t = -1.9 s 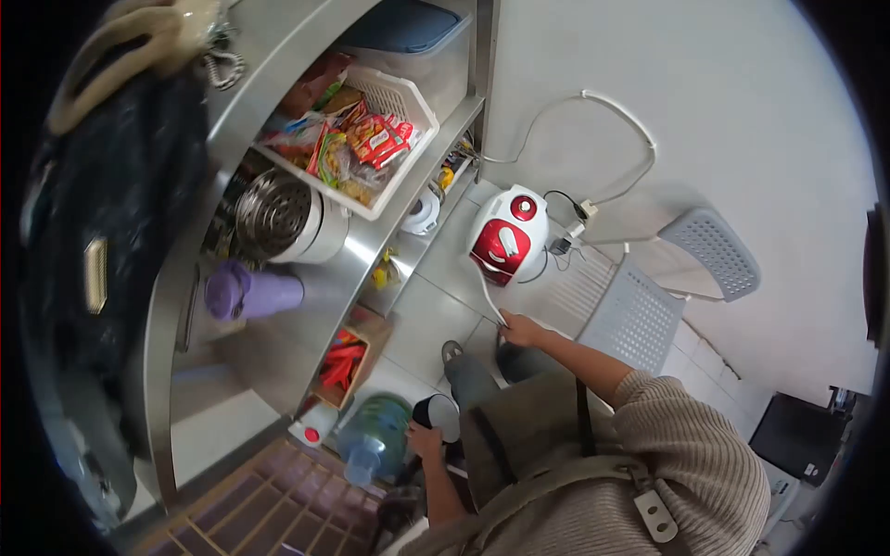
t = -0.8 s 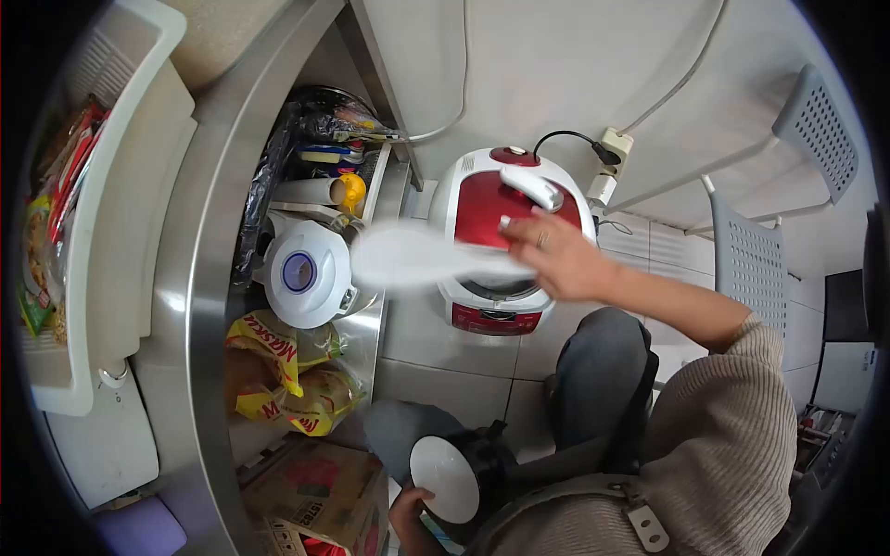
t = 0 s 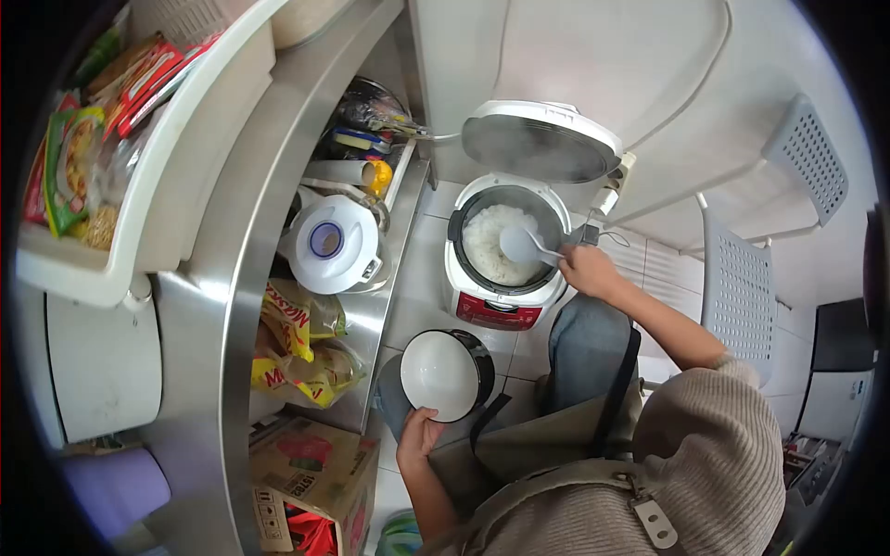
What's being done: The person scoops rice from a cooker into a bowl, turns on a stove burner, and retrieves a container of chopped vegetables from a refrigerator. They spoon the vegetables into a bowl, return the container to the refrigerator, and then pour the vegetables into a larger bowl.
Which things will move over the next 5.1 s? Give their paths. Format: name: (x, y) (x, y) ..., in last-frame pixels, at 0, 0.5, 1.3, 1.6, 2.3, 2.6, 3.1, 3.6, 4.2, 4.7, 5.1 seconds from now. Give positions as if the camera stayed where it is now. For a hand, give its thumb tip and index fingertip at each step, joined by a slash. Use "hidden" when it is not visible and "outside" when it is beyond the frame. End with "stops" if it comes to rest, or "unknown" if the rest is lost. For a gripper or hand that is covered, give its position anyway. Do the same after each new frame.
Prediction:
white rice paddle: (528, 247) (506, 265) (491, 251) (493, 246) (501, 249) (503, 249) (512, 248) (482, 243) (462, 273) (475, 263) (469, 266)
black bowl with white interior: (444, 374) (460, 372) (465, 386) (461, 390) (435, 325) (424, 318) (448, 270) (442, 274) (449, 277) (437, 283) (443, 284)
left hand: (433, 410)/(435, 388) (445, 409)/(451, 384) (446, 422)/(446, 392) (444, 428)/(441, 398) (429, 360)/(409, 342) (415, 346)/(399, 331) (445, 284)/(416, 277) (438, 296)/(409, 280) (445, 300)/(416, 287) (431, 309)/(405, 294) (436, 312)/(409, 292)
right hand: (563, 262)/(567, 264) (514, 258)/(507, 266) (501, 246)/(506, 262) (501, 240)/(505, 257) (511, 241)/(512, 254) (524, 242)/(524, 255) (557, 256)/(560, 265) (542, 292)/(544, 282) (523, 344)/(502, 308) (534, 328)/(513, 291) (535, 328)/(507, 292)

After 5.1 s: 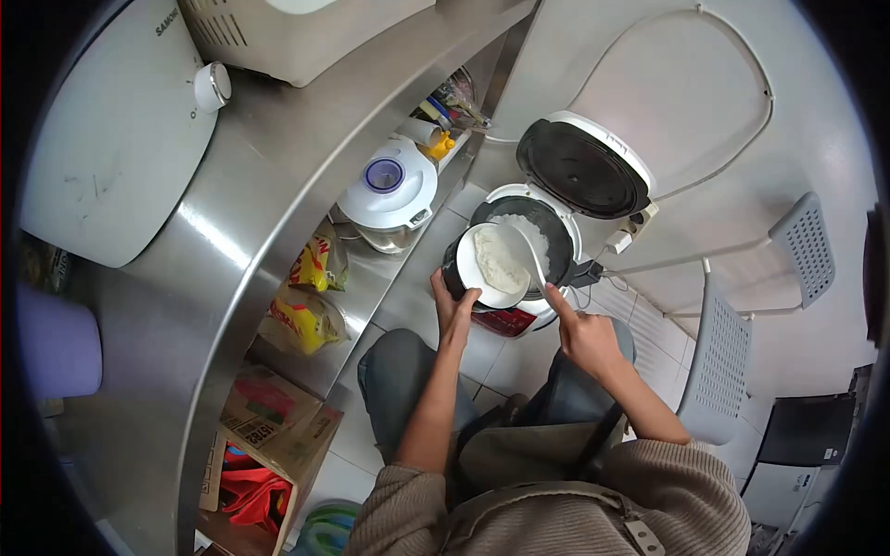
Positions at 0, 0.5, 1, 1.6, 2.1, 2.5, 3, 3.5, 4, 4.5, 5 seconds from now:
white rice paddle: (526, 252) (529, 252) (518, 295) (508, 286) (544, 254) (528, 259) (532, 228) (535, 253) (541, 238) stops
right hand: (567, 325)/(556, 283) (580, 320)/(561, 280) (598, 342)/(571, 316) (581, 340)/(561, 304) (590, 320)/(579, 287) (580, 325)/(567, 290) (585, 297)/(571, 262) (582, 317)/(569, 282) (579, 310)/(572, 274) stops

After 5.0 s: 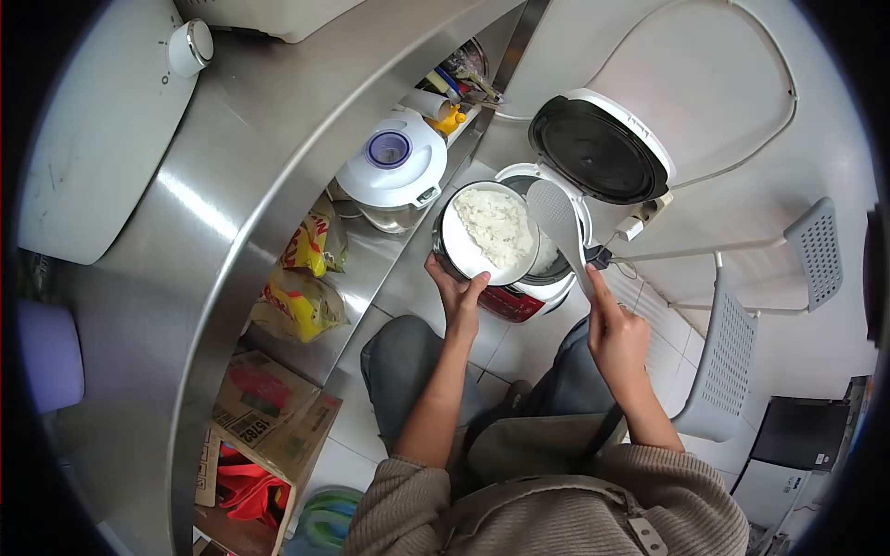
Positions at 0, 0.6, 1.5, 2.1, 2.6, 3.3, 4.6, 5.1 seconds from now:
white rice paddle: (562, 227) (546, 224) (536, 214) (541, 243) (524, 256) (534, 233) (504, 266) (495, 302)
black bowl with white interior: (488, 234) (489, 234) (494, 247) (438, 270) (423, 269) (430, 265) (450, 260) (456, 267)
left hand: (482, 276)/(442, 244) (480, 275)/(445, 244) (466, 275)/(448, 240) (400, 277)/(395, 252) (381, 280)/(385, 262) (388, 276)/(388, 258) (415, 269)/(413, 250) (415, 273)/(413, 253)
right hand: (597, 303)/(595, 265) (589, 302)/(582, 265) (590, 297)/(584, 262) (571, 266)/(564, 253) (554, 267)/(545, 259) (572, 249)/(563, 243) (571, 298)/(558, 278) (597, 339)/(553, 320)

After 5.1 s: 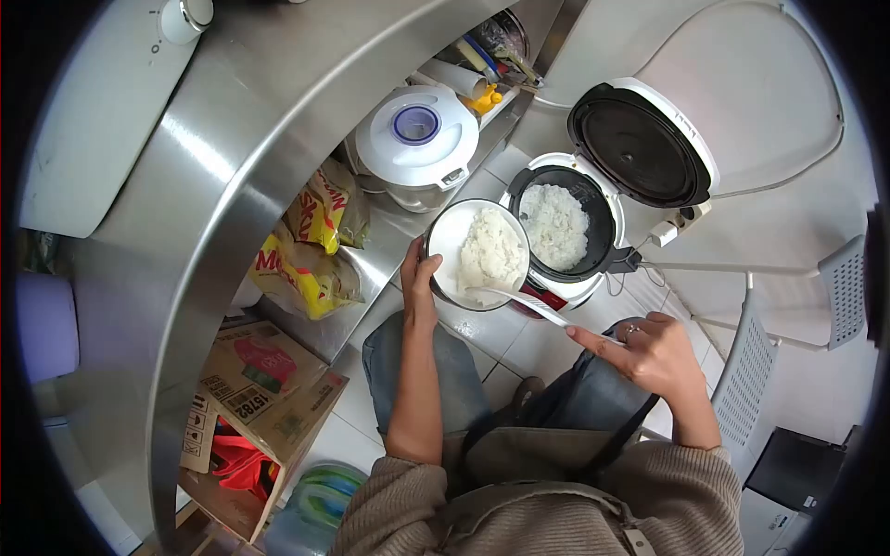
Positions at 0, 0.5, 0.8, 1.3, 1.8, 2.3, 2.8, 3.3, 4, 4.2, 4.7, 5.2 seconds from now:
white rice paddle: (515, 297) (523, 299) (716, 155) (730, 156) (637, 238) (623, 180) (702, 301) outside hidden hidden hidden hidden
black bowl with white interior: (477, 254) (482, 252) (479, 252) (469, 263) (444, 280) (496, 299) (535, 555) hidden hidden hidden hidden hidden
red and white rice cooker lid: (641, 143) (641, 143) (641, 143) (634, 178) (566, 225) (564, 227) (564, 227) hidden hidden hidden hidden hidden
left hand: (433, 256)/(434, 234) (440, 254)/(441, 231) (433, 257)/(439, 230) (423, 265)/(437, 253) (401, 301)/(410, 276) (451, 320)/(448, 288) outside/(452, 548) unknown
right hand: (618, 352)/(575, 325) (627, 354)/(584, 330) (722, 247)/(723, 224) (714, 224)/(702, 216) (602, 286)/(599, 288) (622, 235)/(619, 234) (686, 355)/(682, 360) (630, 433)/(625, 403) unknown

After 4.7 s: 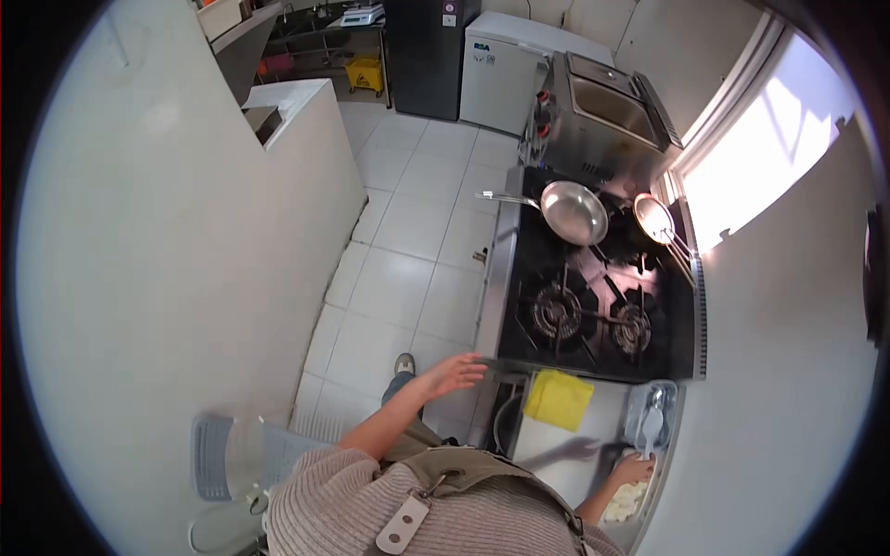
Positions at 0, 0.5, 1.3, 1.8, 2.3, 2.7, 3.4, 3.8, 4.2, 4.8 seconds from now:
white rice paddle: (652, 428) (639, 366) hidden hidden hidden hidden hidden hidden hidden hidden
stove burner knob: (480, 256) (491, 232) (502, 209) (507, 226) (503, 213) (505, 211) (505, 211) (505, 211) (505, 211) hidden
steel frying pan: (573, 213) (573, 213) (573, 213) (573, 213) (573, 213) (573, 213) (569, 190) (567, 181) (567, 181) hidden
left hand: (469, 360)/(480, 357) (369, 203)/(381, 207) (332, 231)/(333, 241) (324, 202)/(324, 210) (325, 190)/(325, 199) (333, 185)/(334, 193) (332, 182)/(332, 190) (341, 176)/(339, 185) (373, 164)/(370, 173) (460, 141)/(459, 142)
right hand: (641, 455)/(653, 455) (470, 237)/(475, 241) (500, 222)/(503, 226) (499, 243)/(501, 243) (494, 232)/(497, 236) (492, 240)/(481, 248) (523, 177)/(519, 180) (475, 216)/(470, 207) (494, 145)/(485, 146) (542, 101)/(548, 101)

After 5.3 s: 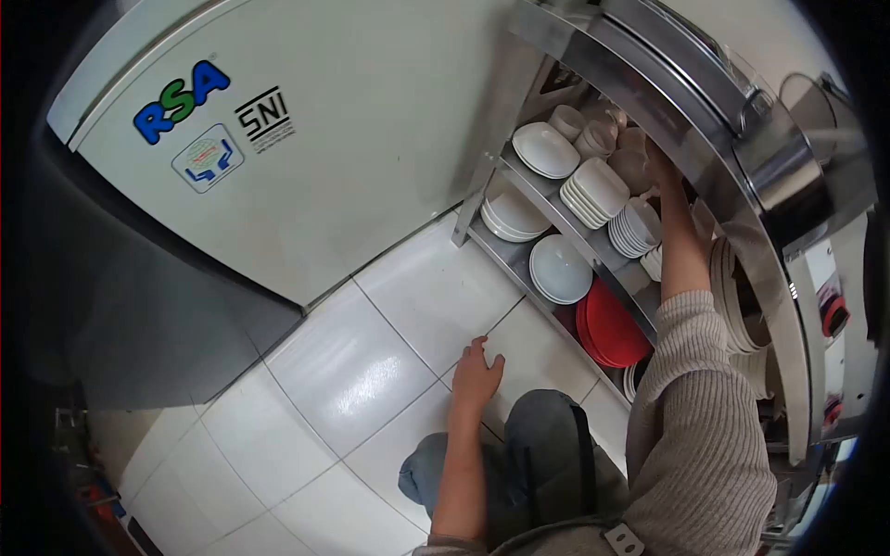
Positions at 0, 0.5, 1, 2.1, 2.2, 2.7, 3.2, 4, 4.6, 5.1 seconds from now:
black refrigerator door: (139, 313) (139, 313) (139, 313) (139, 313) (139, 313) (107, 254) hidden hidden hidden hidden
left hand: (495, 355)/(478, 338) (492, 375)/(476, 357) (509, 377)/(496, 355) unknown
right hand: (645, 134)/(654, 130) (621, 144)/(630, 140) (632, 144)/(647, 132) unknown

